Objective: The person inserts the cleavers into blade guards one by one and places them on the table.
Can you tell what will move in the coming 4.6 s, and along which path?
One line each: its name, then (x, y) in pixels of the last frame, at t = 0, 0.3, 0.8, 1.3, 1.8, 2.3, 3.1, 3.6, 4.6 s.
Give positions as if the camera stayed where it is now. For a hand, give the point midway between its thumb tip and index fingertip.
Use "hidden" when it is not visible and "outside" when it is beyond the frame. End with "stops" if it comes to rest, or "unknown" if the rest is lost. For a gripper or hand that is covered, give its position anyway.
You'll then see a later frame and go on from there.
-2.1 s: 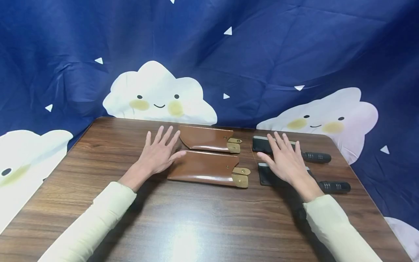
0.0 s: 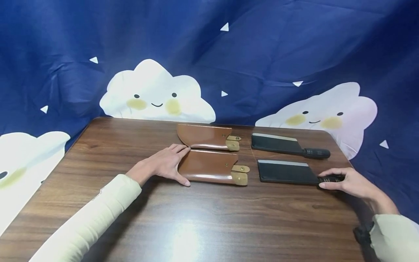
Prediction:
brown leather rectangular blade guard: (207, 167) (207, 166) (207, 165) (205, 161) (205, 156) (206, 154) stops
black rectangular cleaver: (299, 174) (298, 172) (297, 172) (293, 170) (288, 165) (281, 161) (272, 158) (267, 157) (257, 155)
left hand: (195, 164) (195, 163) (195, 161) (193, 158) (193, 154) stops
right hand: (323, 180) (325, 180) (324, 179) (321, 176) (315, 172) (308, 167) (298, 164) (293, 163) (282, 161)

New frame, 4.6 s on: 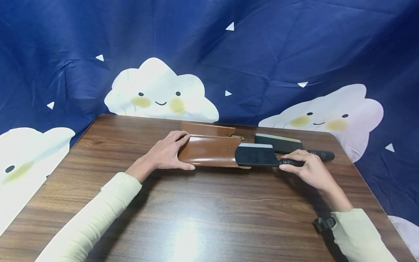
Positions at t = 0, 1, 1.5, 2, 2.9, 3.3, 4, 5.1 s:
black rectangular cleaver: (261, 156) (251, 154) (249, 154) (249, 154) (247, 157) (247, 157) (247, 157) (246, 164)
right hand: (285, 162) (273, 159) (269, 158) (264, 158) (255, 157) (252, 158) (249, 158) (246, 164)

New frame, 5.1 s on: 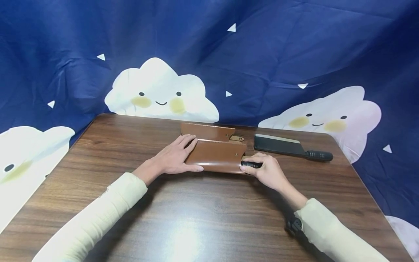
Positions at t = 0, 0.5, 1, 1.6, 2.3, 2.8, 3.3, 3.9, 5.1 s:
brown leather rectangular blade guard: (215, 156) (214, 164) stops
black rectangular cleaver: (246, 164) (245, 171) (245, 172) (246, 175) stops
left hand: (204, 153) (204, 161) (204, 163) (202, 154) (202, 136) (206, 134) (209, 134) (209, 135) (208, 132)
right hand: (246, 164) (244, 172) (244, 172) (252, 166) (280, 151) (303, 143) (318, 146) (315, 154) (317, 156)

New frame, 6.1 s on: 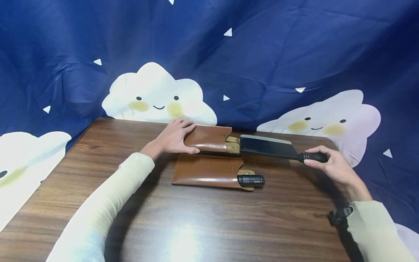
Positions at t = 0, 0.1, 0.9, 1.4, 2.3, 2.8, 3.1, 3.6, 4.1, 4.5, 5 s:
brown leather curved blade guard: (208, 139) (206, 139) (206, 142) (205, 143) (205, 143) (206, 143) (207, 144) (211, 143) (212, 144) stops
black cleaver with curved edge: (280, 148) (278, 148) (269, 148) (265, 149) (258, 149) (253, 149) (250, 148) (244, 148) (241, 149) stops
left hand: (202, 137) (202, 138) (201, 140) (200, 142) (200, 143) (201, 143) (202, 143) (206, 143) stops
right hand: (309, 156) (307, 156) (298, 155) (293, 155) (285, 155) (279, 154) (276, 154) (267, 153) (259, 152) stops

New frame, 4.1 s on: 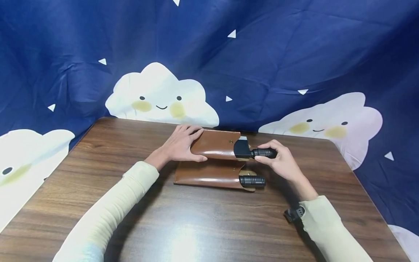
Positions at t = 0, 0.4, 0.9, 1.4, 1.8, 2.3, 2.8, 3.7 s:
right hand: (261, 153) (259, 152) (259, 151) (256, 150) (256, 150) (256, 147) (254, 146) (252, 148)

